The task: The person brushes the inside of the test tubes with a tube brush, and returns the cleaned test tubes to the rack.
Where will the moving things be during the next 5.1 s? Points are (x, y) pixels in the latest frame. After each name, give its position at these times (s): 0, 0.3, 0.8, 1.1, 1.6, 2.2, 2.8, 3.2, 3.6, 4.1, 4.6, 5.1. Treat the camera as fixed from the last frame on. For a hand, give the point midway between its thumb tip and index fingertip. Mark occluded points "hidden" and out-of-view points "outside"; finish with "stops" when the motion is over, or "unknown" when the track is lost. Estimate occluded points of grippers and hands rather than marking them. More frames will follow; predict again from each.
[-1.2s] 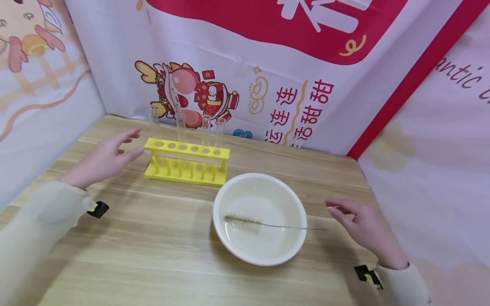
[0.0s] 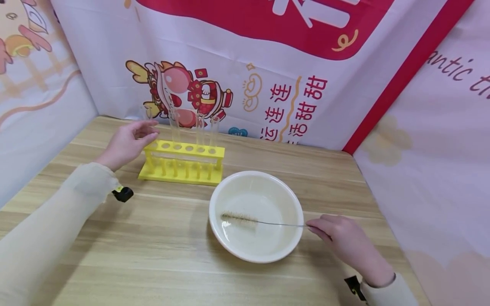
clear glass test tube: (150, 138) (148, 129) (140, 120) (162, 165) (186, 184) (188, 186) (192, 185) (196, 183) (200, 184) (206, 185) (209, 187) (225, 191)
wire-handled tube brush: (273, 224) (275, 219) (283, 205) (289, 203) (292, 207) (286, 211) (279, 213) (274, 213) (270, 210) (268, 209) (265, 208) (249, 204)
left hand: (155, 129) (153, 122) (149, 117) (180, 171) (195, 190) (200, 194) (203, 189) (208, 188) (213, 189) (218, 189) (223, 192) (239, 198)
right hand: (303, 227) (303, 227) (316, 222) (326, 221) (336, 224) (332, 224) (326, 224) (319, 223) (319, 220) (314, 217) (310, 215) (297, 213)

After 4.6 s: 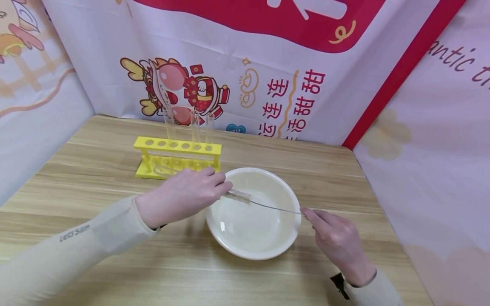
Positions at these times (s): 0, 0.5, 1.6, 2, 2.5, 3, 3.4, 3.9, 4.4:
clear glass test tube: (204, 184) (219, 189) (222, 191) (223, 188) (222, 188) (222, 188) (219, 188) (214, 187) (212, 186)
wire-handled tube brush: (261, 205) (245, 202) (230, 197) (231, 194) (232, 194) (239, 198) (240, 200) (245, 201) (252, 204)
left hand: (218, 190) (234, 195) (231, 194) (234, 192) (234, 192) (234, 192) (230, 192) (227, 191) (224, 189)
right hand: (306, 212) (293, 210) (277, 215) (279, 220) (283, 225) (288, 227) (290, 229) (293, 231) (299, 233)

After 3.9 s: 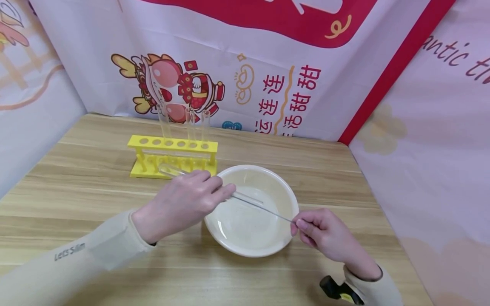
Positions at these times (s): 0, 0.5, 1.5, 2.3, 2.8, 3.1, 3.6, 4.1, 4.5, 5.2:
clear glass test tube: (211, 186) (208, 185) (207, 185) (206, 186) (205, 185) (205, 185) (204, 186) (203, 187) (200, 191) (199, 190)
wire-handled tube brush: (242, 200) (249, 203) (261, 208) (266, 210) (267, 209) (268, 210) (268, 210) (268, 211) (264, 213) (262, 209)
left hand: (224, 190) (221, 188) (219, 189) (217, 189) (216, 189) (215, 189) (214, 190) stops
right hand: (291, 228) (297, 230) (309, 234) (313, 235) (314, 234) (314, 234) (315, 234) (312, 232) (309, 229) (308, 221)

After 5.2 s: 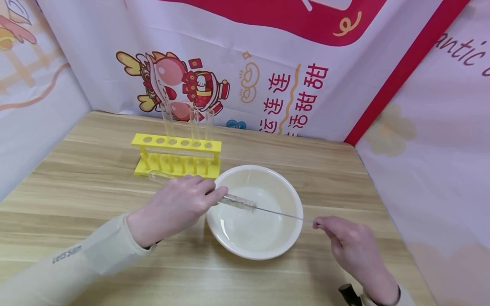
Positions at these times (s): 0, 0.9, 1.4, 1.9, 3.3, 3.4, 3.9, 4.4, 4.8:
clear glass test tube: (202, 190) (225, 205) (226, 203) (222, 208) (218, 205) (214, 203) (211, 199) (208, 197) (204, 195)
wire-handled tube brush: (266, 211) (244, 214) (231, 207) (229, 212) (253, 214) (258, 212) (263, 212) (264, 212) (266, 213)
left hand: (215, 193) (235, 206) (239, 204) (237, 215) (230, 212) (227, 210) (222, 206) (216, 202) (214, 198)
right hand: (313, 225) (296, 227) (287, 222) (295, 218) (311, 216) (315, 214) (313, 217) (314, 221) (316, 226)

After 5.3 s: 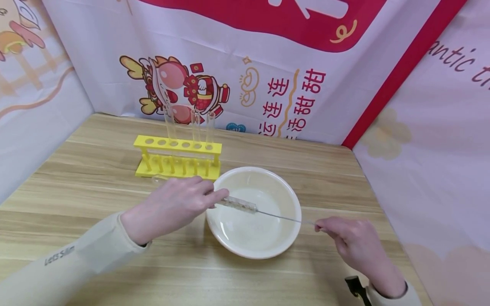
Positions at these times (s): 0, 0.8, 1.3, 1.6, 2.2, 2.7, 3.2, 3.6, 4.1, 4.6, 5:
clear glass test tube: (204, 194) (204, 196) (200, 198) (201, 198) (201, 198) (202, 199) (203, 199) (220, 211) (222, 211) (217, 210) (216, 209)
wire-handled tube brush: (267, 214) (267, 219) (264, 224) (263, 224) (263, 223) (262, 223) (261, 224) (241, 219) (228, 214) (223, 213) (224, 209)
left hand: (214, 197) (214, 201) (213, 202) (213, 200) (213, 200) (215, 200) (218, 203) (231, 211) (236, 211) (230, 210) (228, 207)
right hand: (315, 227) (314, 233) (310, 237) (311, 237) (309, 236) (308, 238) (307, 238) (290, 239) (277, 239) (275, 227) (287, 221)

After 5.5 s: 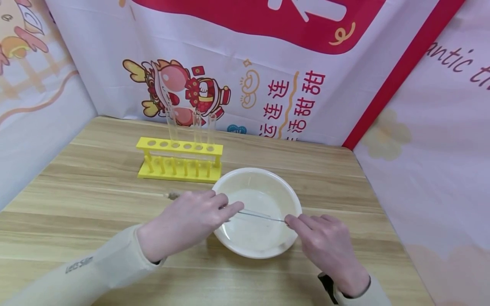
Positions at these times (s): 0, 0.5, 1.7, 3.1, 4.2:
clear glass test tube: (214, 205) (209, 201) (198, 196) (194, 195) (199, 182)
wire-handled tube brush: (230, 210) (245, 212) (258, 210) (287, 215) (294, 219)
left hand: (227, 209) (221, 205) (210, 203) (205, 199) (209, 192)
right hand: (294, 217) (302, 216) (313, 213) (335, 217) (345, 221)

